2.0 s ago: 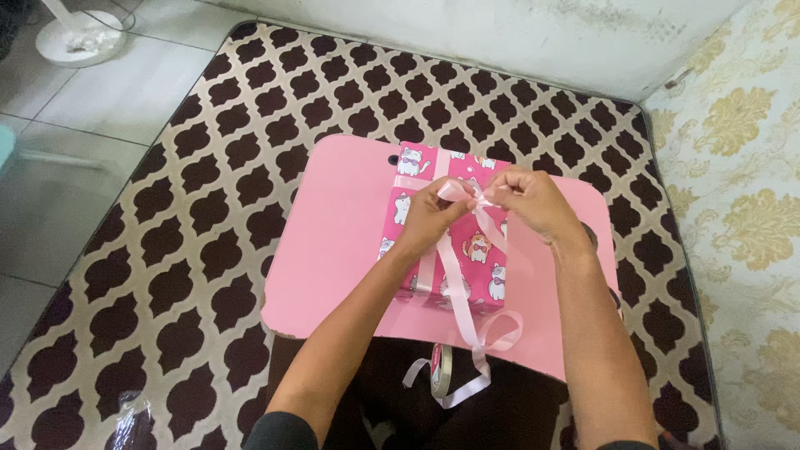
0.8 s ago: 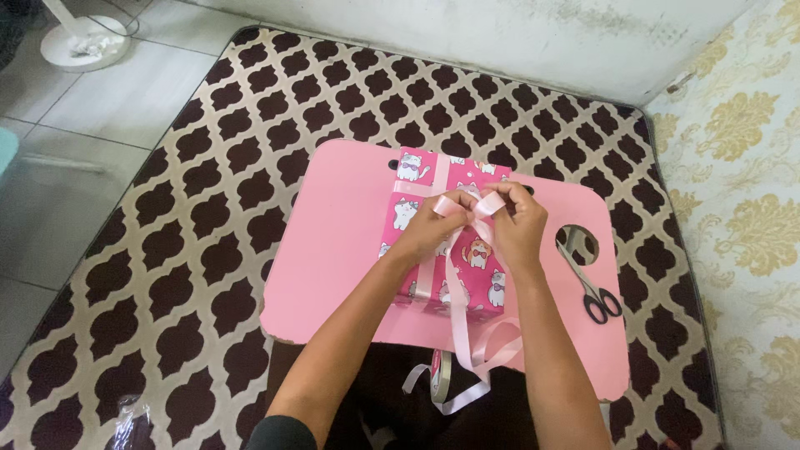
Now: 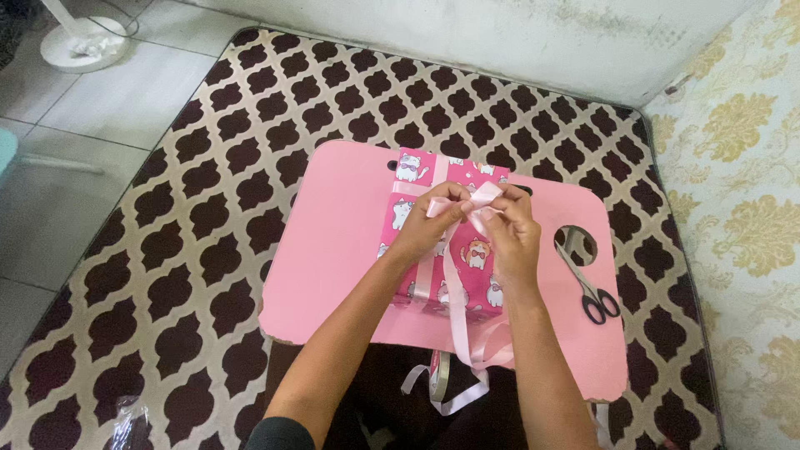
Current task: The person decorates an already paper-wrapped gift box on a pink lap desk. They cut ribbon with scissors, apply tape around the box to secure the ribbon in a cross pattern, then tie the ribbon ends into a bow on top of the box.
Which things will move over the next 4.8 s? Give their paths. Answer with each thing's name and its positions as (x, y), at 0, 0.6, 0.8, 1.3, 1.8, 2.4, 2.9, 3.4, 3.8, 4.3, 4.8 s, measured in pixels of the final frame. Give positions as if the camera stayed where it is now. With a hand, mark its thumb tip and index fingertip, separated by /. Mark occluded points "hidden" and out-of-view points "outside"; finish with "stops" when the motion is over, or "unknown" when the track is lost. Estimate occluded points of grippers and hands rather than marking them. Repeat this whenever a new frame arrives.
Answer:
pink satin ribbon bow: (466, 207) (473, 209) (479, 208) (471, 201) (464, 201) (462, 198) (457, 194) (457, 192) (453, 196) (456, 203) (444, 199)
left hand: (469, 206)/(470, 205) (473, 212)/(466, 194) (474, 214)/(466, 190) (455, 201)/(433, 187) (453, 200)/(457, 203) (455, 197)/(446, 207) (447, 196)/(452, 188) (451, 198)/(457, 187) (453, 198)/(453, 176) (457, 207)/(460, 194) (445, 196)/(451, 193)
right hand: (488, 211)/(484, 202) (485, 212)/(488, 203) (488, 209)/(492, 196) (484, 201)/(485, 195) (469, 201)/(471, 199) (464, 201)/(467, 197) (458, 196)/(459, 189) (466, 198)/(461, 192) (467, 192)/(463, 182) (510, 195)/(472, 178) (458, 207)/(457, 200)

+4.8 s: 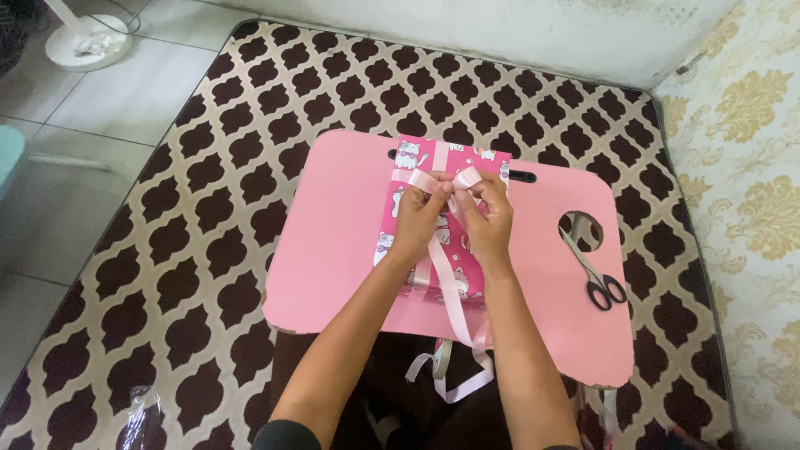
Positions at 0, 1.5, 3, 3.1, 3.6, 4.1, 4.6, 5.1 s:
pink satin ribbon bow: (448, 188) (463, 202) (471, 193) (472, 190) (449, 190) (474, 186) (518, 137) (526, 194)
left hand: (448, 185)/(454, 181) (467, 206)/(467, 202) (463, 198)/(473, 170) (459, 197)/(471, 183) (435, 175)/(445, 160) (470, 192)/(468, 186) (444, 251)/(450, 211) (388, 209)/(375, 187)
right hand: (461, 195)/(461, 188) (511, 188)/(484, 166) (467, 192)/(466, 186) (470, 191)/(468, 185) (480, 208)/(472, 192) (476, 186)/(484, 175) (519, 134)/(529, 126) (526, 197)/(533, 186)

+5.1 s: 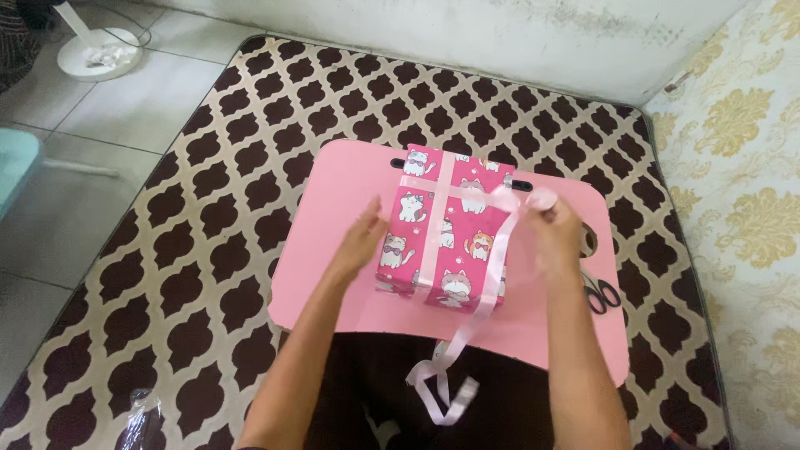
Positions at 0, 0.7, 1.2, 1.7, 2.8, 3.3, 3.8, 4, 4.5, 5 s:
pink satin ribbon bow: (522, 204) (507, 216) (482, 212) (473, 214) (477, 222) (464, 217) (470, 229) (474, 232) (469, 226) (482, 213)
gift box in pink cat-print paper: (448, 228) (472, 237) stops
left hand: (389, 218)/(376, 196) (425, 248)/(412, 218) (428, 208)/(436, 197) (459, 221)/(436, 207) (473, 228)/(475, 219) (464, 217)/(473, 204) (470, 232)/(473, 227) (473, 233)/(475, 232) (471, 232)/(474, 227) (483, 216)/(486, 205)
right hand: (523, 207)/(529, 196) (509, 224)/(517, 213) (490, 218)/(494, 211) (491, 213)/(488, 208) (494, 211)/(493, 203) (484, 226)/(481, 216) (503, 231)/(486, 216) (491, 238)/(483, 221) (502, 236)/(489, 213) (517, 203)/(504, 187)

